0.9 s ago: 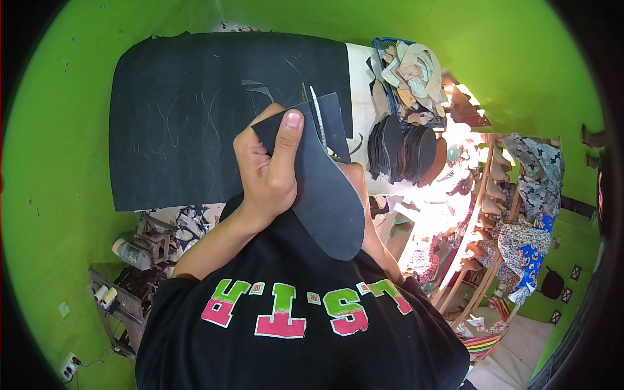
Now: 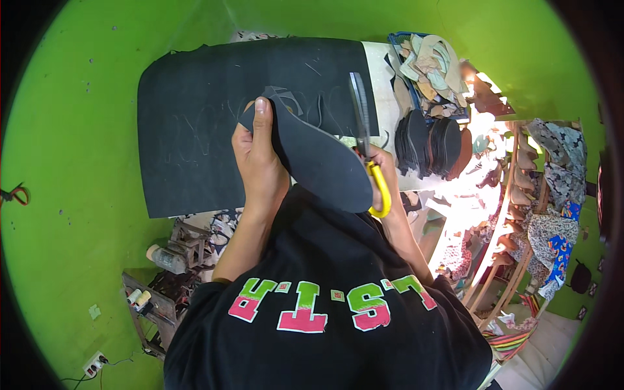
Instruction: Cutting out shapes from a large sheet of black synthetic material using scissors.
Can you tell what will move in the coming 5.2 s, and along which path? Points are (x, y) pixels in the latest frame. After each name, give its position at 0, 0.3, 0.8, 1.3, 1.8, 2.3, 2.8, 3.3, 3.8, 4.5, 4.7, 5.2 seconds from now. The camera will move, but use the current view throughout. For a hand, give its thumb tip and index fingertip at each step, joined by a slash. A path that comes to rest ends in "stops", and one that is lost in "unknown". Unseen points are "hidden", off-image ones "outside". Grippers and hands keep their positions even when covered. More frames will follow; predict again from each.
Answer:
yellow and red handled scissors: (368, 159) (365, 152) (392, 158) (352, 186) (328, 177) (320, 160) (319, 156) (317, 147) (318, 146) (331, 146) (346, 145) (330, 156)
black sole-shaped piece of material: (314, 159) (305, 94) (288, 144) (256, 175) (238, 164) (236, 149) (237, 147) (228, 149) (226, 149) (227, 141) (227, 89) (244, 66)
left hand: (260, 100)/(275, 120) (255, 117)/(265, 113) (315, 148)/(314, 148) (296, 146)/(318, 137) (274, 144)/(303, 125) (269, 129)/(282, 110) (284, 132)/(284, 104) (266, 126)/(281, 105) (263, 119)/(299, 122) (270, 123)/(277, 116) (268, 105)/(249, 88) (291, 102)/(268, 71)
right hand: (341, 165)/(353, 164) (344, 178)/(345, 159) (378, 166)/(378, 178) (334, 220)/(332, 191) (309, 218)/(318, 189) (301, 197)/(317, 180) (299, 193)/(316, 175) (296, 175)/(327, 180) (290, 179)/(334, 165) (296, 179)/(339, 168) (318, 184)/(345, 155) (313, 197)/(333, 168)

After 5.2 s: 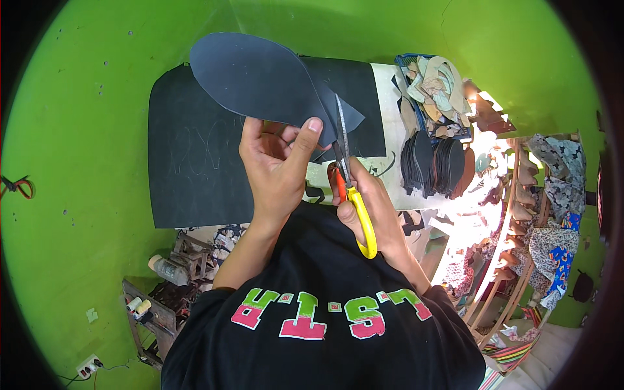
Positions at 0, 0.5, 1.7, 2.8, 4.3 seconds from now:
yellow and red handled scissors: (346, 175) (346, 173) (349, 188) (345, 183) (357, 186)
black sole-shaped piece of material: (271, 86) (269, 88) (263, 95) (260, 106) (272, 121)
left hand: (314, 124)/(293, 93) (314, 121)/(292, 94) (306, 109)/(308, 116) (305, 121)/(305, 125) (309, 125)/(300, 115)
right hand: (331, 213)/(346, 187) (320, 208)/(348, 186) (322, 216)/(355, 203) (319, 206)/(351, 199) (332, 222)/(350, 188)

